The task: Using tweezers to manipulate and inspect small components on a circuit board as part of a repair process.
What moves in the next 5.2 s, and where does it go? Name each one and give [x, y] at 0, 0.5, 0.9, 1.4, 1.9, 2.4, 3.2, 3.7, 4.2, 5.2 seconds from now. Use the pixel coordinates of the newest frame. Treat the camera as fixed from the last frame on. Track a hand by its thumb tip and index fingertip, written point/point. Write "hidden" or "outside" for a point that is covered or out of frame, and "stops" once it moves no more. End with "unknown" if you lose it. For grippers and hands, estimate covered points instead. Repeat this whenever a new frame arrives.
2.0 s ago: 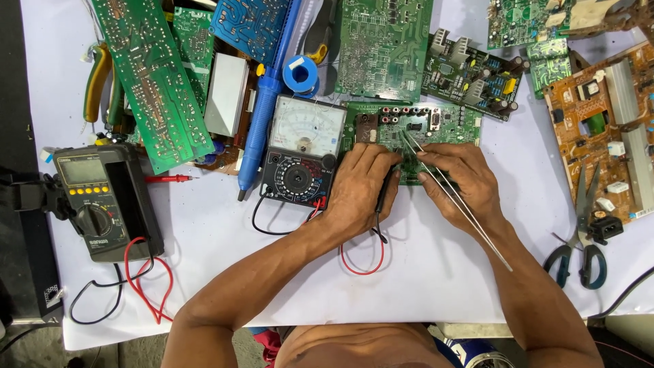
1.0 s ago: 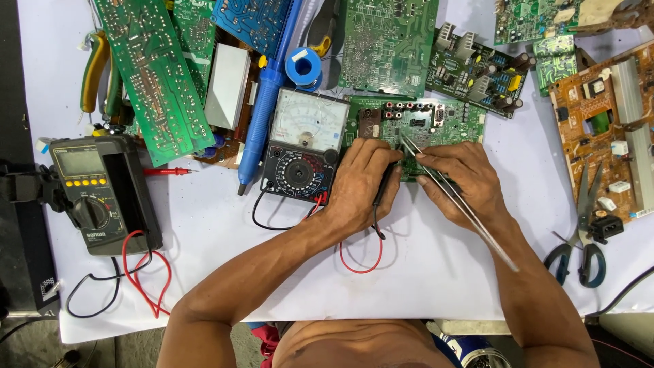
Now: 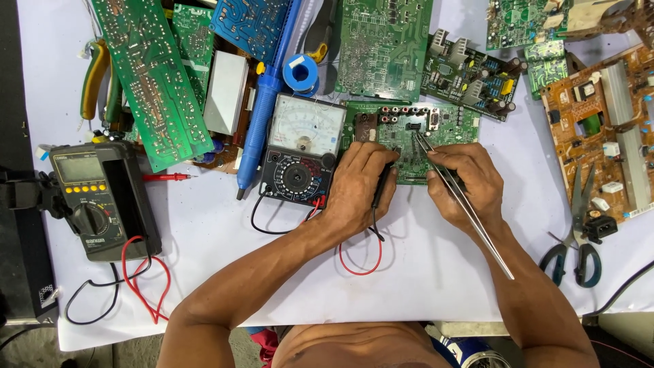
long metal tweezers: [464, 204] [462, 206] [464, 212] [473, 209] [502, 201] [486, 205] [474, 212] [483, 209] stops
black multimeter probe: [382, 185] [383, 186] [385, 186] [387, 184] [404, 169] [401, 172] [401, 174] [397, 168] [398, 172] [401, 174]
left hand: [392, 167]/[398, 159] [394, 168]/[401, 156] [399, 168]/[405, 157] [399, 169]/[405, 159] [419, 159]/[423, 149] [417, 159]/[422, 150] [415, 159]/[422, 152] [412, 150]/[418, 142] [413, 156]/[420, 147] [417, 157]/[421, 151]
right hand: [430, 167]/[431, 160] [426, 171]/[428, 164] [430, 174]/[430, 168] [438, 169]/[439, 168] [467, 162]/[469, 160] [453, 163]/[457, 157] [439, 170]/[440, 165] [446, 166]/[446, 161] [445, 165]/[444, 158] [442, 170]/[441, 164]

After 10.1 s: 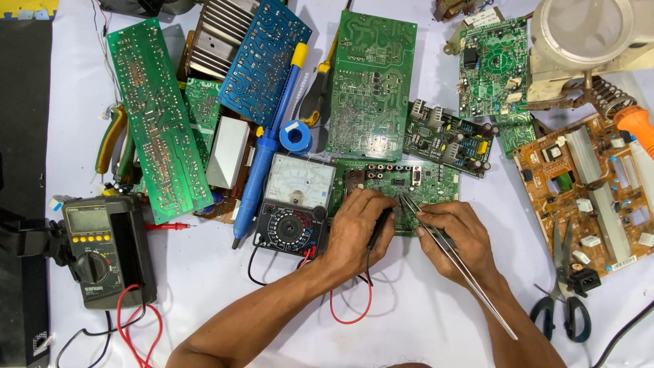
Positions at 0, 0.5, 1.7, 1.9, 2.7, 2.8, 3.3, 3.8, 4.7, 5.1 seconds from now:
long metal tweezers: [459, 266] [457, 263] [458, 265] [458, 264] [480, 266] [478, 260] [466, 260] [465, 251] [465, 243] [457, 237]
right hand: [419, 225]/[419, 221] [420, 224]/[419, 220] [419, 227]/[419, 221] [417, 227]/[419, 221] [435, 220]/[437, 215] [443, 213]/[443, 210] [430, 215]/[430, 210] [435, 204]/[434, 197] [437, 197]/[439, 188] [435, 201]/[437, 190]

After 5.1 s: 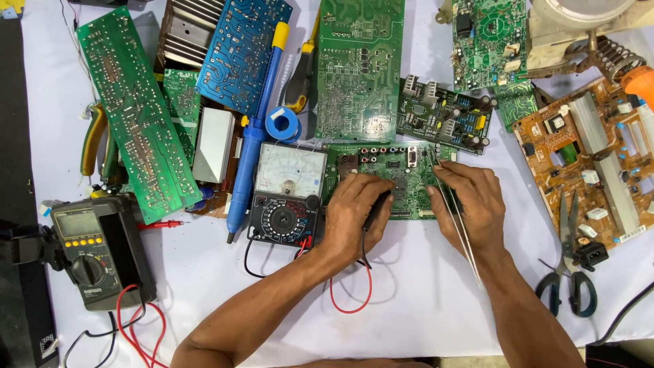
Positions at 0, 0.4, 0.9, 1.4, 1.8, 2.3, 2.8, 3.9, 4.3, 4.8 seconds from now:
long metal tweezers: [457, 220] [470, 231] [455, 253] [469, 256] [463, 259] [464, 255] [458, 263] [456, 261] [462, 258] [457, 247]
left hand: [391, 194]/[394, 187] [390, 195]/[394, 188] [388, 196]/[392, 192] [391, 197]/[393, 194] [391, 199]/[393, 195] [395, 204]/[397, 201] [389, 196]/[393, 193] [390, 199]/[393, 195] [394, 203]/[396, 200] [395, 204]/[397, 201]
right hand: [432, 184]/[434, 172] [436, 185]/[439, 181] [420, 209]/[420, 205] [425, 208]/[426, 206] [421, 213]/[420, 208] [428, 208]/[429, 202] [419, 214]/[421, 211] [420, 215]/[419, 212] [424, 210]/[422, 207] [420, 206]/[421, 202]

